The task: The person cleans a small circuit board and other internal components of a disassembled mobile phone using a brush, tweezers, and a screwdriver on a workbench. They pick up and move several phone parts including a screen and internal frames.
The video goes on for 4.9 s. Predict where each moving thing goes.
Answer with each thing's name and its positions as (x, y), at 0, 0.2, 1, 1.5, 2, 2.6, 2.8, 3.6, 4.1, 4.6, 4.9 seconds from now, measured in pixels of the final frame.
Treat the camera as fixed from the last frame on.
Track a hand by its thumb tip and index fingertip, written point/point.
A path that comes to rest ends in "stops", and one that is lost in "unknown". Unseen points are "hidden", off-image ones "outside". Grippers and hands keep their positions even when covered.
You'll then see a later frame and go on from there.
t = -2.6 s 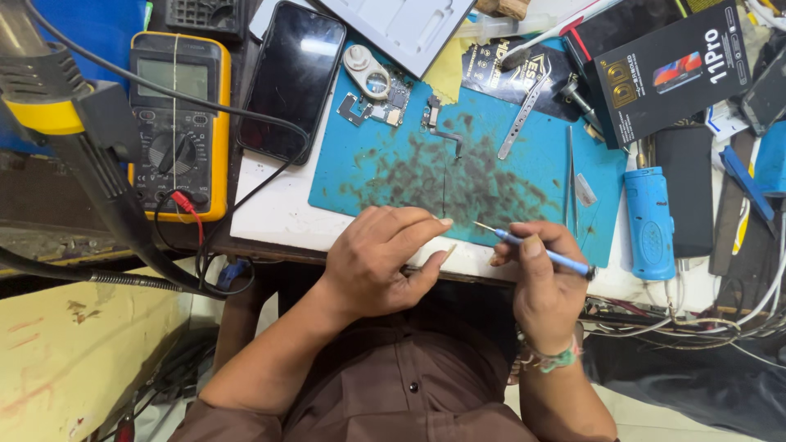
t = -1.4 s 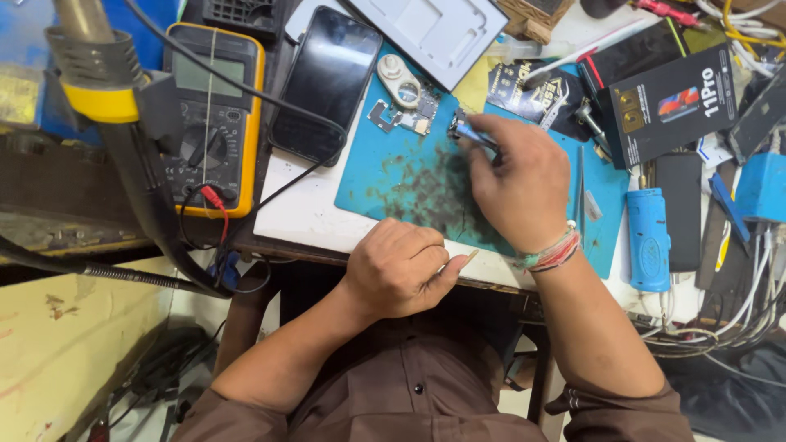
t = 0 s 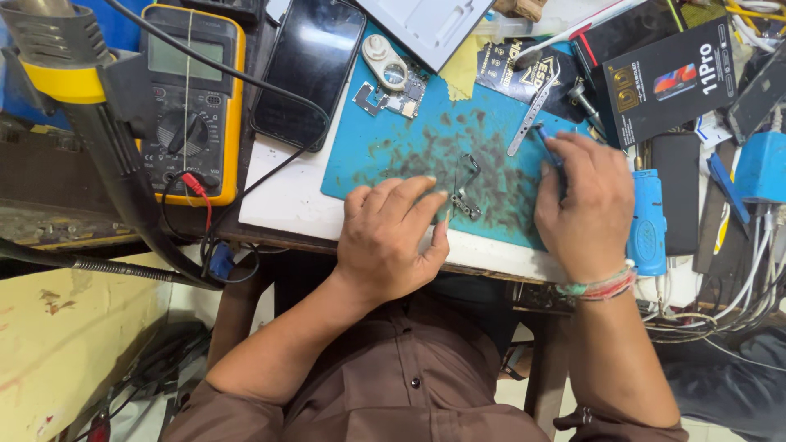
blue precision screwdriver: (549, 150) (552, 152) (567, 163) stops
small phone flex cable assembly: (464, 199) (463, 201) (473, 217) (477, 221) (484, 205) (477, 207) stops
white and red toothbrush: (580, 27) (580, 27) (556, 45) (655, 25) (562, 229) (531, 234) (540, 227) (538, 226) (533, 231) (541, 221) (534, 224)
left hand: (443, 225)/(442, 193) (446, 230)/(443, 188) (449, 239)/(460, 205) (459, 242)/(462, 214) (481, 243)/(472, 221) (480, 243)/(470, 223) stops
right hand: (552, 167)/(551, 148) (566, 124)/(563, 107) (580, 52)/(575, 43) (647, 57)/(649, 33) (556, 243)/(557, 221) (537, 251)/(533, 234) (545, 249)/(539, 230) (546, 242)/(542, 226) (540, 243)/(537, 233) (545, 231)/(545, 221) (542, 237)/(543, 227)

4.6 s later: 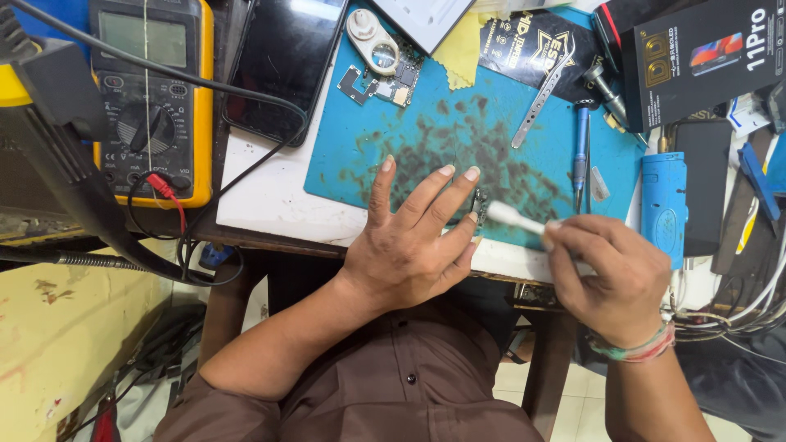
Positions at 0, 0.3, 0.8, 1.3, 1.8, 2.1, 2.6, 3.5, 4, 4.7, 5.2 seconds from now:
white and red toothbrush: (547, 231) (539, 233) (549, 225) (540, 234) (542, 234) (540, 233) (541, 239) (537, 237) (567, 205) (598, 147) (598, 147)
right hand: (552, 234)/(552, 224) (547, 239)/(549, 230) (552, 225)/(557, 220) (550, 244)/(544, 231) (555, 241)/(548, 230) (550, 240)/(548, 232) (553, 246)/(548, 237) (543, 240)/(546, 232) (571, 210)/(578, 201) (502, 242)/(502, 217) (505, 230)/(508, 217)

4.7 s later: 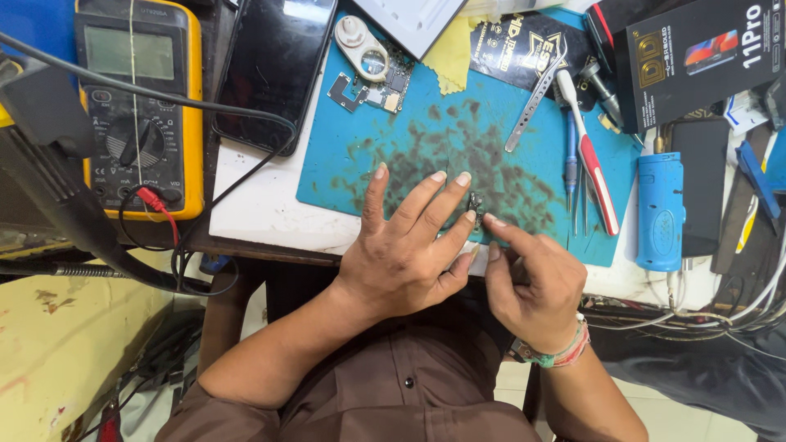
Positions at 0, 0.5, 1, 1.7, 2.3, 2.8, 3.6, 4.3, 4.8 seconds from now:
straight metal tweezers: (581, 184) (581, 184) (581, 184) (581, 184) (581, 184) (581, 184) (626, 215) (583, 227) (561, 247)
right hand: (497, 244)/(497, 219) (500, 233)/(502, 220) (500, 235)/(503, 225) (501, 232)/(506, 222) (507, 245)/(527, 237) (575, 213)/(596, 210) (578, 276)/(570, 253) (526, 250)/(548, 224) (515, 244)/(525, 229)

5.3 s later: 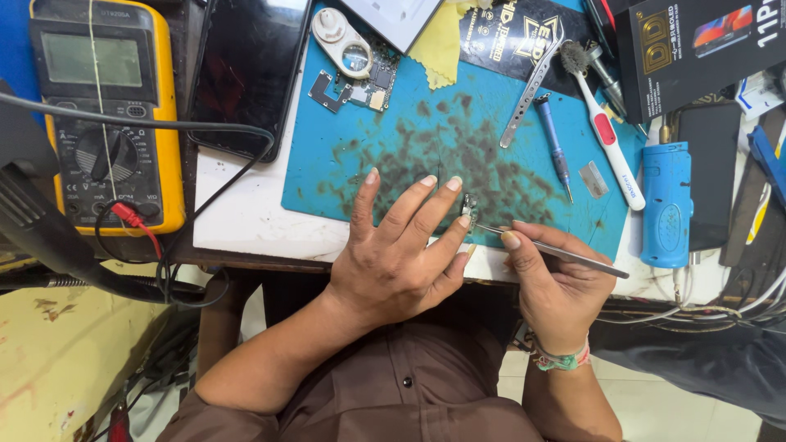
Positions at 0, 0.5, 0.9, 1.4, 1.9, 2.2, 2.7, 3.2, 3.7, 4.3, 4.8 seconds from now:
straight metal tweezers: (553, 252) (553, 254) (556, 252) (553, 253) (552, 254) (549, 266) (541, 272) (536, 272) (544, 269) (539, 271) (534, 271)
right hand: (512, 237)/(521, 222) (515, 236)/(523, 224) (516, 235)/(525, 224) (512, 235)/(521, 223) (514, 239)/(523, 224) (507, 242)/(518, 231) (498, 243)/(511, 232) (496, 242)/(508, 234) (505, 241)/(518, 232) (499, 242)/(510, 234) (495, 243)/(507, 235)

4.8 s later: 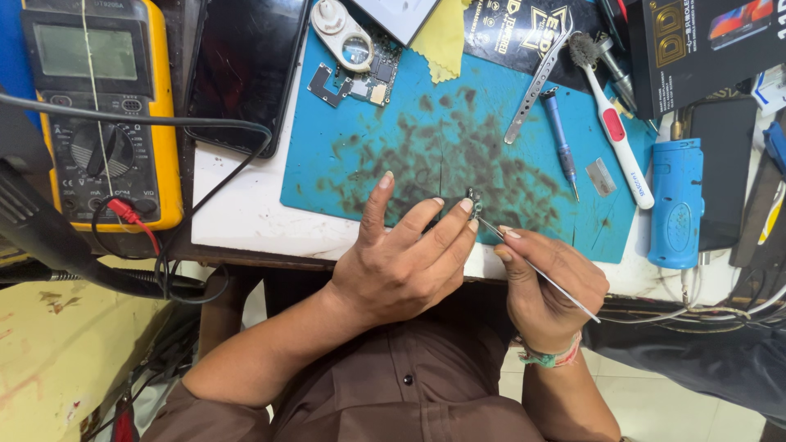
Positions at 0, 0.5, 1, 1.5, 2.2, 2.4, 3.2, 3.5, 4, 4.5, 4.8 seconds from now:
straight metal tweezers: (540, 271) (546, 268) (540, 272) (539, 270) (549, 264) (548, 264) (552, 259) (551, 259) (547, 262) (551, 258) (555, 256)
right hand: (500, 241)/(512, 233) (509, 235)/(524, 226) (498, 239)/(512, 230) (501, 237)/(515, 231) (510, 236)/(520, 224) (509, 235)/(519, 226) (515, 234)/(526, 222) (513, 234)/(521, 222) (509, 233)/(518, 223) (517, 232)/(528, 220) (518, 231)/(526, 218)

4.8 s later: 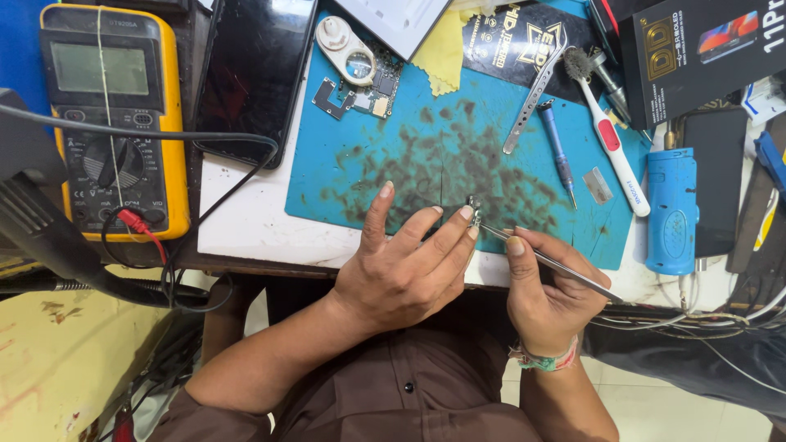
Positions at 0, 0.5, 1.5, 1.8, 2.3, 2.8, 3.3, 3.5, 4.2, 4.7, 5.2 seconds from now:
straight metal tweezers: (553, 264) (554, 263) (552, 266) (553, 267) (555, 264) (556, 263) (559, 263) (568, 268) (568, 295) (556, 303) (599, 305)
left hand: (462, 263)/(468, 226) (461, 263)/(467, 226) (461, 263)/(467, 227) (462, 262)/(467, 226) (464, 262)/(467, 226) (462, 261)/(468, 225) (461, 261)/(467, 226) (463, 259)/(470, 229) (467, 281)/(451, 270) (470, 288)/(467, 272) (486, 283)/(473, 220)
right hand: (516, 239)/(525, 227) (518, 240)/(526, 227) (515, 242)/(523, 230) (517, 242)/(525, 230) (516, 240)/(526, 229) (519, 239)/(530, 228) (525, 238)/(537, 226) (536, 242)/(546, 232) (534, 274)/(541, 265) (511, 284)/(520, 273) (589, 295)/(552, 297)

